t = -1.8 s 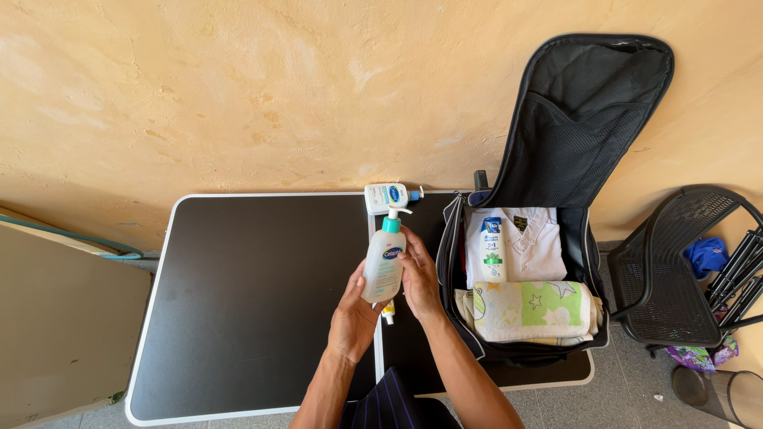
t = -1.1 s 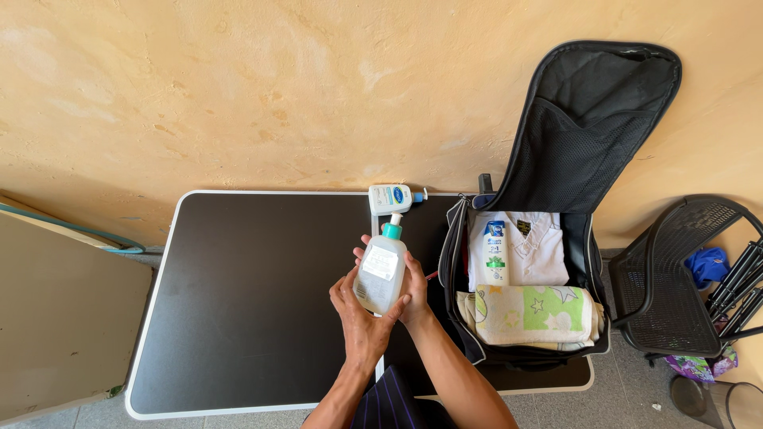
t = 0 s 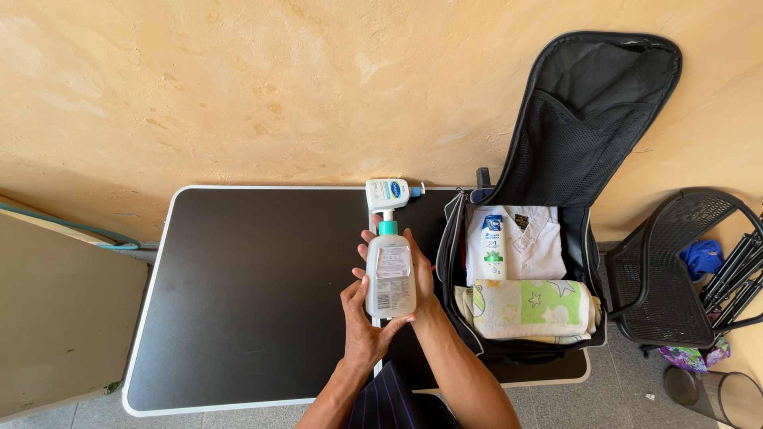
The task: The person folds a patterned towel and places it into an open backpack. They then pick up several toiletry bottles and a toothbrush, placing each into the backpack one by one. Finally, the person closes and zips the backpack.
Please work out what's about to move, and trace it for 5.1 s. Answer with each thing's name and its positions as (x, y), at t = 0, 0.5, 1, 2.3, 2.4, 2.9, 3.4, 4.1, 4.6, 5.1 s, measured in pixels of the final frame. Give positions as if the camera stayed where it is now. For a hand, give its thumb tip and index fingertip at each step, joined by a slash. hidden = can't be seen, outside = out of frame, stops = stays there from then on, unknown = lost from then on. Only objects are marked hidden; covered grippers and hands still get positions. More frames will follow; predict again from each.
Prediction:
clear Cetaphil pump bottle with teal collar: (390, 274) (386, 267) (377, 270) (381, 284) (384, 291) (385, 295) (377, 289) (402, 274) (497, 266) (534, 256)
left hand: (412, 320)/(365, 279) (391, 304)/(360, 269) (359, 295)/(392, 282) (379, 303)/(376, 281) (380, 305)/(376, 288) (373, 285)/(368, 281) (367, 284)/(361, 265) (397, 274)/(386, 263) (500, 265)/(485, 255) (540, 256)/(515, 249)
right hand: (411, 233)/(375, 217) (413, 246)/(375, 233) (385, 253)/(388, 232) (390, 299)/(392, 269) (393, 299)/(392, 268) (391, 274)/(390, 266) (383, 280)/(383, 255) (409, 268)/(415, 246) (511, 262)/(513, 241) (552, 252)/(552, 235)

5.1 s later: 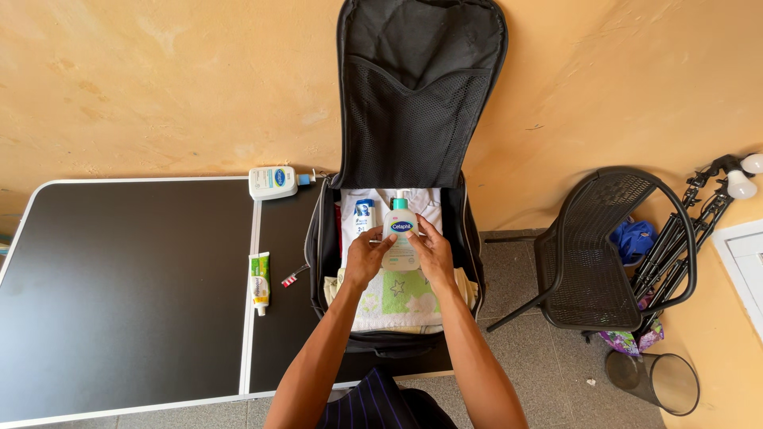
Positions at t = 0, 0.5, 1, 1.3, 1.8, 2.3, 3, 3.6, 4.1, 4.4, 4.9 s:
clear Cetaphil pump bottle with teal collar: (401, 238) (401, 237) (394, 236) (395, 237) (395, 237) (383, 241) stops
white Cetaphil pump bottle with blue collar: (274, 181) (274, 181) (274, 181) (274, 181) (274, 181) (274, 181) (274, 181) (274, 181) (264, 190) (263, 184) (260, 213)
left hand: (394, 238)/(381, 232) (384, 236)/(384, 227) (372, 237)/(362, 215) (375, 240)/(362, 218) (375, 239)/(366, 221) (344, 237)/(334, 218) (198, 233)/(188, 213) (213, 202)/(213, 191) (247, 191)/(231, 179) (246, 194)/(236, 188) (231, 225)/(243, 231)
right hand: (408, 234)/(417, 216) (406, 232)/(412, 217) (400, 231)/(406, 217) (399, 232)/(410, 218) (403, 233)/(414, 211) (373, 235)/(387, 206) (230, 227)/(245, 194) (253, 219)/(276, 201) (270, 188)/(293, 192) (268, 189)/(290, 193) (267, 210)/(289, 207)

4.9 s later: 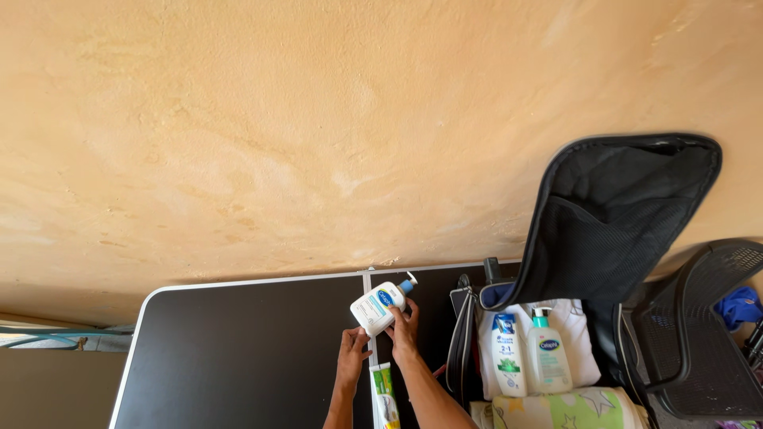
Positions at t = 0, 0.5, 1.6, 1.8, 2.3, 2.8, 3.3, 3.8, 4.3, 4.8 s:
white Cetaphil pump bottle with blue collar: (379, 307) (388, 306) (396, 335) (399, 341) (396, 356) (386, 364) (386, 363) (393, 377) (420, 366) (435, 377)
left hand: (360, 327)/(365, 329) (361, 325)/(364, 309) (405, 360)/(373, 319) (418, 369)/(369, 316) (351, 379)/(378, 336) (337, 380)/(367, 352) (340, 382)/(367, 343) (356, 403)/(380, 340) (420, 408)/(389, 352) outside/(414, 408)
right hand: (391, 306)/(405, 298) (406, 296)/(404, 275) (409, 337)/(423, 292) (427, 355)/(422, 311) (399, 392)/(434, 323) (414, 383)/(426, 326) (436, 370)/(424, 330) (423, 401)/(418, 334) (469, 357)/(448, 315) (456, 357)/(426, 325)

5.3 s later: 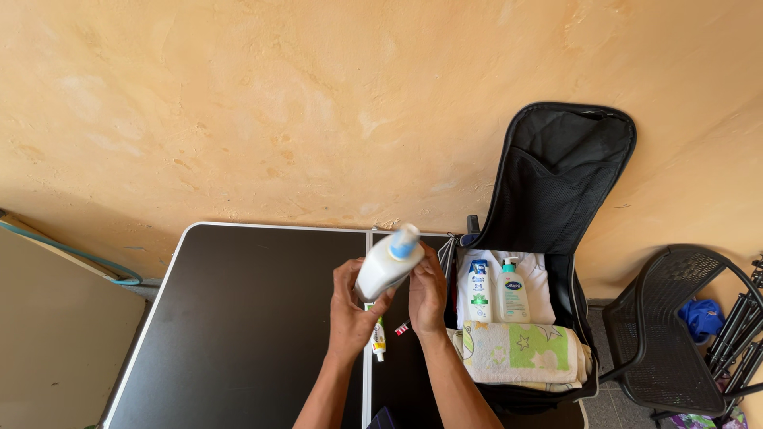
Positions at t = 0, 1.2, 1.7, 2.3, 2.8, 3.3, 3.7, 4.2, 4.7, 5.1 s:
white Cetaphil pump bottle with blue collar: (385, 266) (383, 262) (376, 265) (361, 263) (388, 256) (385, 257) (414, 265) (530, 276) (589, 287) (540, 294)
left hand: (393, 292)/(363, 262) (372, 267)/(378, 247) (339, 269)/(373, 259) (319, 265)/(369, 249) (380, 274)/(362, 245) (359, 272)/(360, 249) (391, 281)/(390, 256) (517, 291)/(511, 268) (581, 301)/(569, 279) (534, 302)/(527, 285)
right hand: (422, 266)/(412, 240) (386, 291)/(393, 237) (362, 315)/(410, 242) (361, 313)/(395, 258) (404, 276)/(407, 245) (411, 271)/(401, 245) (441, 280)/(433, 256) (554, 292)/(542, 268) (613, 303)/(601, 279) (561, 302)/(553, 286)

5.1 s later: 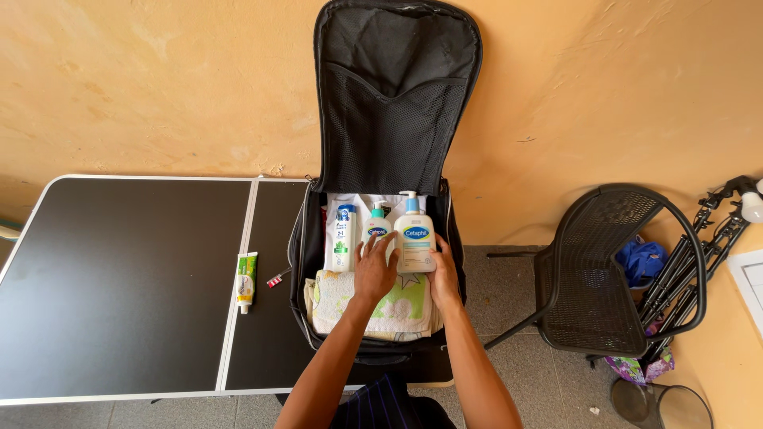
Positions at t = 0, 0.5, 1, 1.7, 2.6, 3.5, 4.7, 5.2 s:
green and white toothpaste tube: (246, 281) (246, 281) (246, 281) (246, 281) (246, 281) (234, 274) (209, 279) (226, 280)
left hand: (397, 251)/(394, 233) (392, 265)/(388, 239) (392, 265)/(390, 236) (392, 256)/(384, 230) (322, 247)/(311, 223) (220, 275)/(223, 253) (193, 277)/(215, 280) (213, 301)/(225, 298)
right hand: (433, 250)/(432, 234) (430, 252)/(430, 241) (403, 257)/(436, 237) (409, 257)/(429, 231) (336, 244)/(351, 214) (231, 283)/(241, 255) (212, 291)/(227, 295) (209, 255)/(210, 259)

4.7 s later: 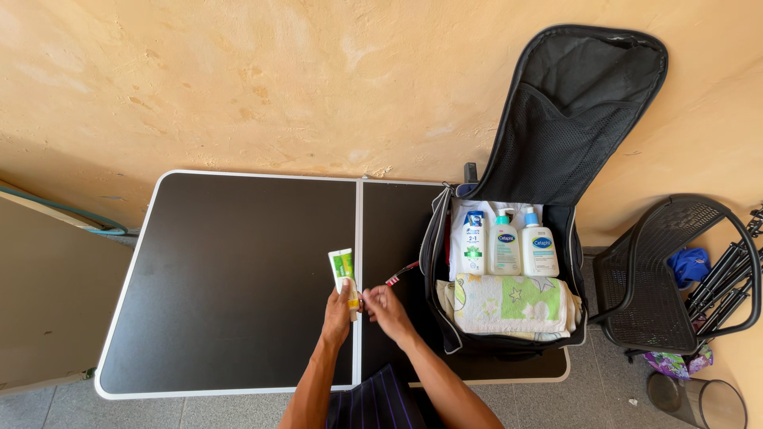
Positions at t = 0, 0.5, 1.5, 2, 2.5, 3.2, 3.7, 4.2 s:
green and white toothpaste tube: (346, 281) (387, 284) (384, 272) (396, 271) (391, 264) (392, 263) (391, 264) (408, 263)
left hand: (344, 279)/(357, 283) (395, 303)/(397, 301) (352, 262)/(364, 257) (366, 268)/(374, 272) (363, 266)/(367, 257) (345, 261)/(363, 257) (340, 260)/(370, 258) (400, 288)/(404, 264)
right hand: (366, 293)/(370, 297) (390, 260)/(378, 264) (421, 261)/(395, 255) (432, 263)/(406, 254) (407, 274)/(408, 253) (424, 263)/(416, 244) (433, 262)/(418, 244) (423, 257)/(420, 235)

